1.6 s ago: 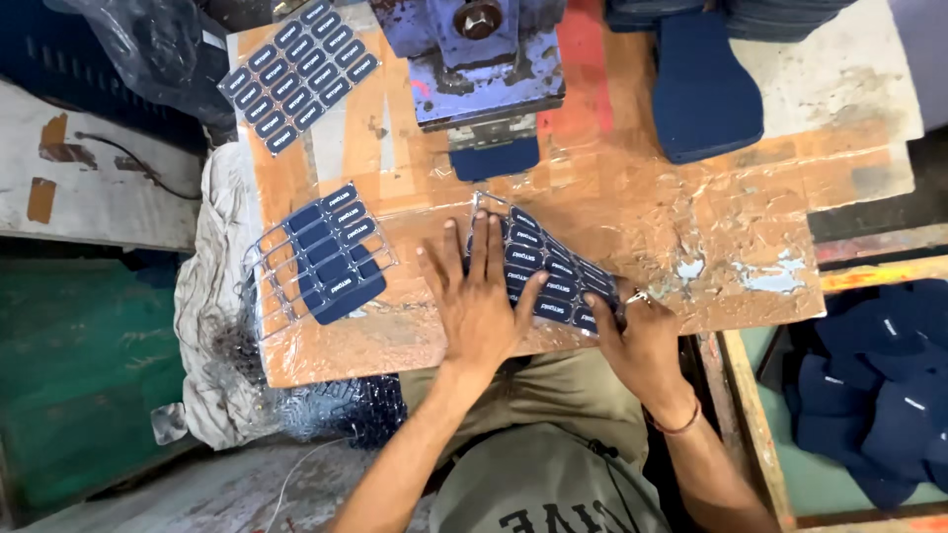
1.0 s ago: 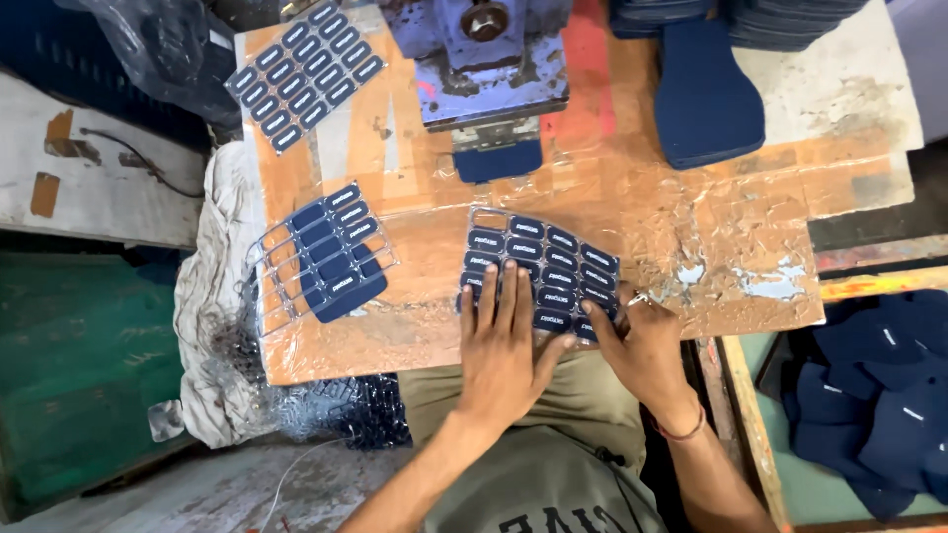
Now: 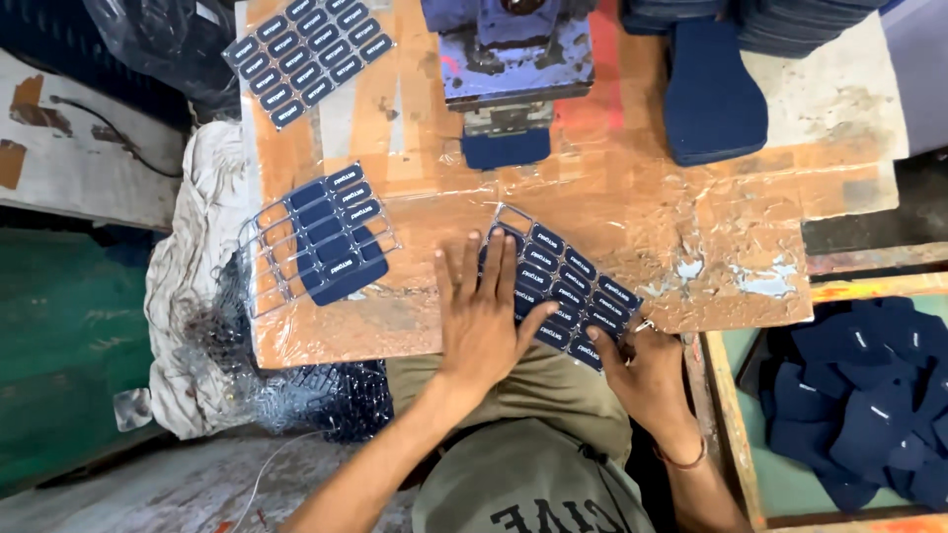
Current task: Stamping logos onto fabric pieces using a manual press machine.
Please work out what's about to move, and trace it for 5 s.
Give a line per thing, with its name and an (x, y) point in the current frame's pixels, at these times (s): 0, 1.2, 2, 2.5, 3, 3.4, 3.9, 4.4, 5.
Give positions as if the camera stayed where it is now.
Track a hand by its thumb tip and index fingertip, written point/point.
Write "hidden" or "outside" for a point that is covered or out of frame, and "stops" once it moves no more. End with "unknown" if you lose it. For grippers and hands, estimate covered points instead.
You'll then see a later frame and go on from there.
nearly full sheet of navy logo labels: (563, 287) (562, 289) (578, 300) (582, 308) (568, 207) (554, 144) (565, 139) (573, 133) (578, 140)
mostly used clear label sheet: (320, 238) (320, 238) (320, 238) (320, 238) (320, 238) (320, 238) (320, 238) (320, 238) (261, 249)
navy fabric insole piece: (335, 246) (335, 246) (335, 246) (335, 246) (335, 246) (335, 246) (335, 246) (335, 246) (280, 271)
left hand: (555, 306)/(504, 240) (511, 292)/(469, 227) (527, 324)/(507, 261) (488, 269)/(436, 214) (491, 219)/(491, 154) (497, 204)/(476, 152) (505, 213)/(488, 158) (506, 213)/(491, 158) (285, 230)/(228, 194)
right hand: (593, 331)/(616, 342) (598, 328)/(613, 328) (607, 335)/(618, 333) (620, 340)/(630, 336) (627, 206)/(626, 190) (621, 139)/(633, 127) (626, 137)/(637, 131) (628, 131)/(639, 125) (662, 253)/(676, 219)

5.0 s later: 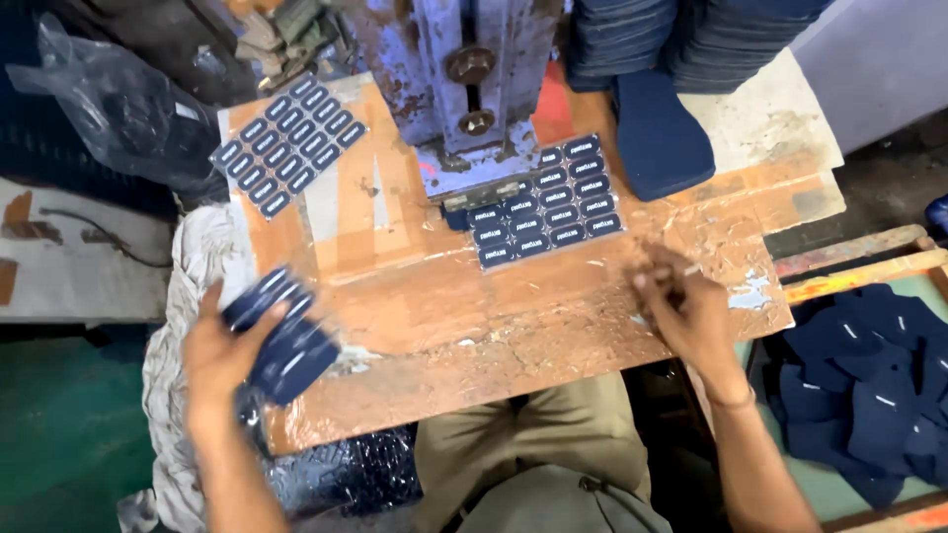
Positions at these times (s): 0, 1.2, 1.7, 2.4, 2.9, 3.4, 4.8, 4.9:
mostly used clear label sheet: (261, 335) (648, 318) (658, 286) (638, 314) (645, 308) stops
navy fabric insole piece: (281, 352) (481, 307) (481, 352) (476, 332) (528, 339) (793, 345) hidden hidden
navy fabric insole piece: (462, 216) (462, 216) (462, 216) (462, 216) (462, 216) (441, 195) (254, 310) (254, 310)
navy fabric insole piece: (661, 133) (661, 133) (661, 133) (661, 133) (661, 133) (661, 133) (494, 199) (480, 201)
left hand: (281, 312)/(222, 285) (487, 312)/(474, 254) (477, 350)/(465, 331) (470, 331)/(461, 313) (518, 332)/(505, 303) (468, 191)/(438, 175) (442, 284)/(398, 239) (478, 264)/(453, 215)
right hand: (640, 282)/(647, 249) (722, 294)/(708, 275) (717, 303)/(701, 254) (711, 303)/(705, 279) (561, 332)/(566, 286) (815, 330)/(806, 314) (511, 279)/(519, 219) (510, 255)/(512, 201)

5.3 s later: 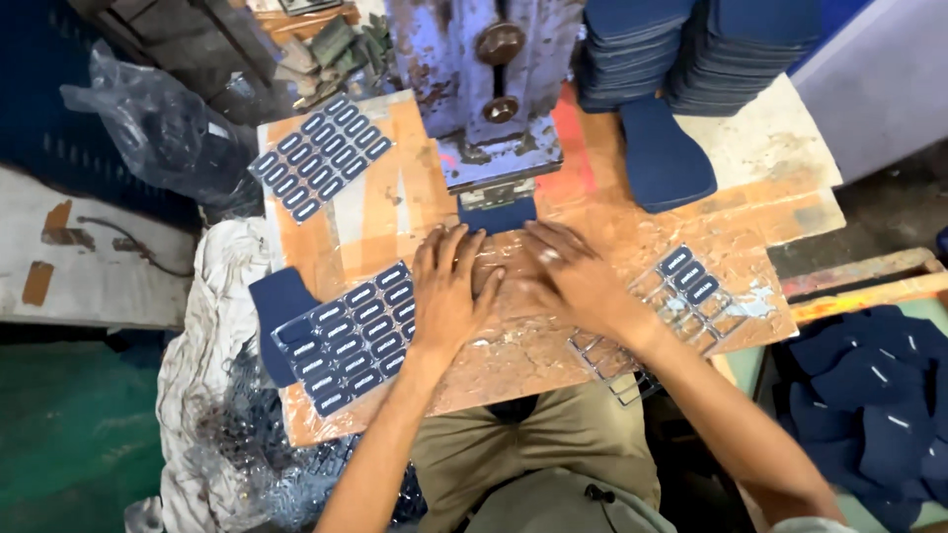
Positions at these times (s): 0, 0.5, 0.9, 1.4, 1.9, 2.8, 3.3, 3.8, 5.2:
nearly full sheet of navy logo labels: (353, 338) (353, 338) (353, 338) (353, 338) (353, 338) (355, 403) (490, 324) (660, 302) (659, 300)
mostly used clear label sheet: (655, 323) (711, 345) (459, 283) (451, 254) (453, 251) (448, 248) (448, 248) (448, 248) (339, 367)
navy fabric insole piece: (284, 318) (284, 318) (284, 318) (284, 318) (284, 318) (278, 395) (429, 288) (450, 301) hidden
navy fabric insole piece: (498, 216) (494, 219) (494, 219) (494, 219) (494, 219) (494, 219) (494, 219) (494, 219) (337, 291)
left hand: (500, 273)/(477, 234) (498, 279)/(474, 239) (502, 293)/(472, 241) (483, 272)/(471, 237) (487, 270)/(473, 235) (312, 417)/(275, 396) (449, 284)/(446, 287) (456, 287)/(452, 284) (335, 326)/(303, 319)
right hand: (536, 286)/(537, 250) (705, 347)/(720, 316) (510, 264)/(510, 251) (511, 232)/(520, 219) (515, 232)/(520, 217) (542, 359)/(537, 301) (541, 313)/(532, 301) (675, 304)/(693, 289) (687, 194)/(687, 180)

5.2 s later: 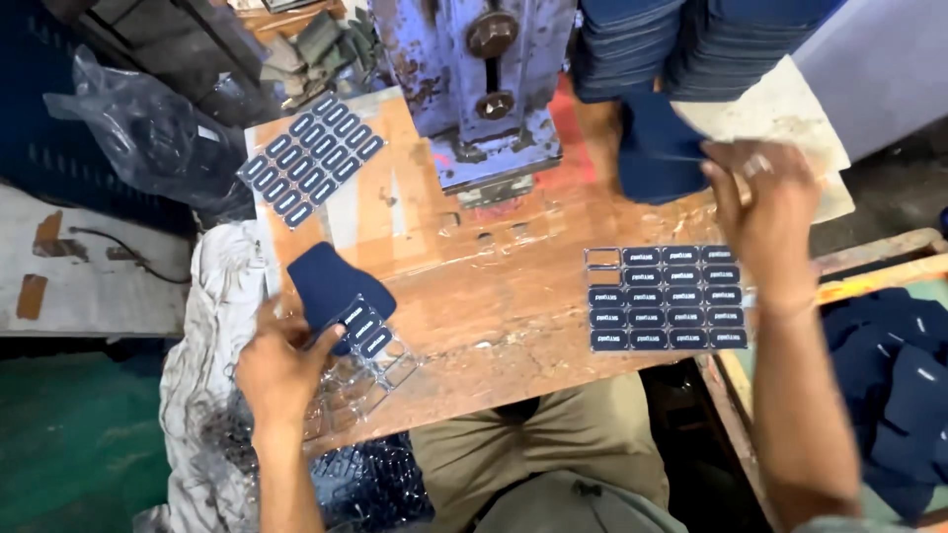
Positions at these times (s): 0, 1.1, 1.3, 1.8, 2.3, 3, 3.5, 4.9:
nearly full sheet of navy logo labels: (665, 298) (665, 298) (733, 316) (550, 258) (544, 199) stops
mostly used clear label sheet: (341, 370) (339, 373) (339, 373) (339, 373) (339, 373) (339, 373) (306, 413) hidden
navy fabric insole piece: (338, 293) (339, 297) (339, 297) (339, 297) (339, 297) (339, 297) (270, 350) (472, 299)
navy fabric insole piece: (664, 139) (495, 219) (481, 221) stops
left hand: (336, 329)/(304, 321) (498, 276)/(478, 234) (497, 276)/(477, 234) (476, 282)/(476, 237) (493, 273)/(476, 235) (497, 271)/(482, 231) (294, 363)/(250, 350) (488, 303)/(477, 284)
right hand: (694, 189)/(694, 175) (550, 310)/(562, 243) (754, 326)/(800, 305) (604, 266)/(604, 245) (592, 206)/(596, 190) (595, 200)/(599, 183) (630, 299)/(634, 288) (596, 228)/(599, 235)

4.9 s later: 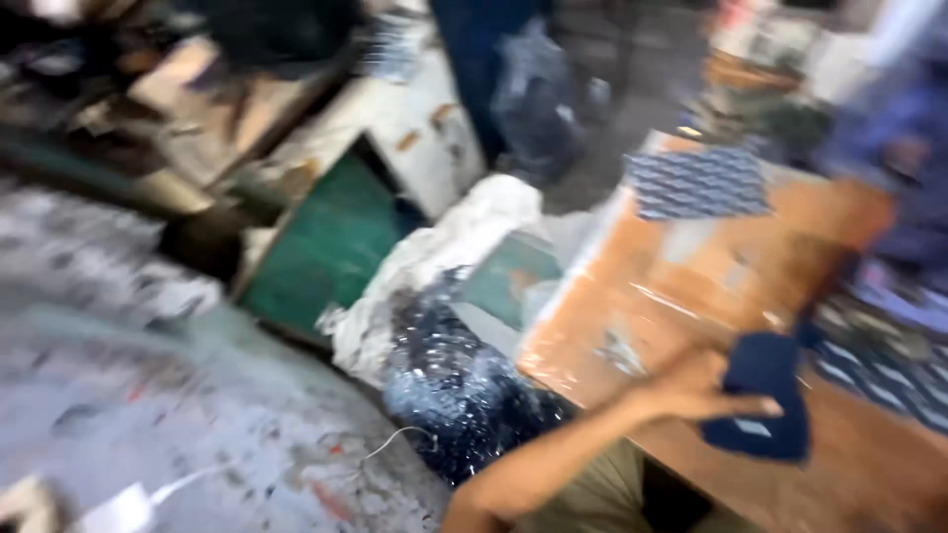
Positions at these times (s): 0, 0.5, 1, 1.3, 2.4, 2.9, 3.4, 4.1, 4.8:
nearly full sheet of navy logo labels: (889, 378) (889, 378) (889, 378) (889, 378) hidden hidden (647, 344) (670, 359) (680, 350)
navy fabric insole piece: (761, 397) (784, 411) outside outside hidden hidden hidden hidden hidden
navy fabric insole piece: (844, 348) (844, 348) (847, 350) (849, 351) hidden hidden (610, 298) (629, 309) (639, 297)
left hand: (769, 413)/(758, 389) (770, 419)/(767, 390) (830, 369)/(791, 318) (845, 360)/(818, 325) unknown

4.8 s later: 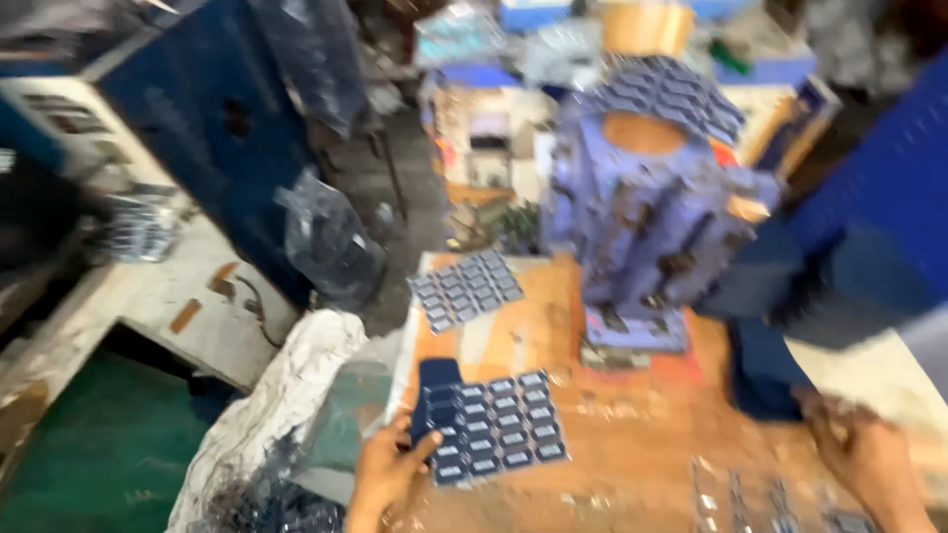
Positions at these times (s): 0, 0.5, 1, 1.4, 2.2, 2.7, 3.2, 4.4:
nearly full sheet of navy logo labels: (495, 429) (490, 423) (490, 423) (490, 423) (490, 423) (490, 423) (490, 423) outside
mostly used clear label sheet: (770, 500) (770, 500) (770, 500) outside (567, 403) (562, 386) (569, 377) (569, 387)
navy fabric insole piece: (767, 370) (644, 413) (621, 378) (636, 375) stops
left hand: (439, 439)/(431, 431) (465, 438)/(426, 391) (597, 431)/(593, 387) (604, 435)/(596, 392) (615, 456)/(593, 386) (588, 409)/(588, 384) (598, 410)/(591, 381) unknown
right hand: (813, 416)/(809, 396) (622, 525)/(643, 463) (607, 437)/(615, 400) outside (617, 411)/(615, 410) (628, 399)/(631, 390) (633, 392)/(636, 381) outside/(632, 493)

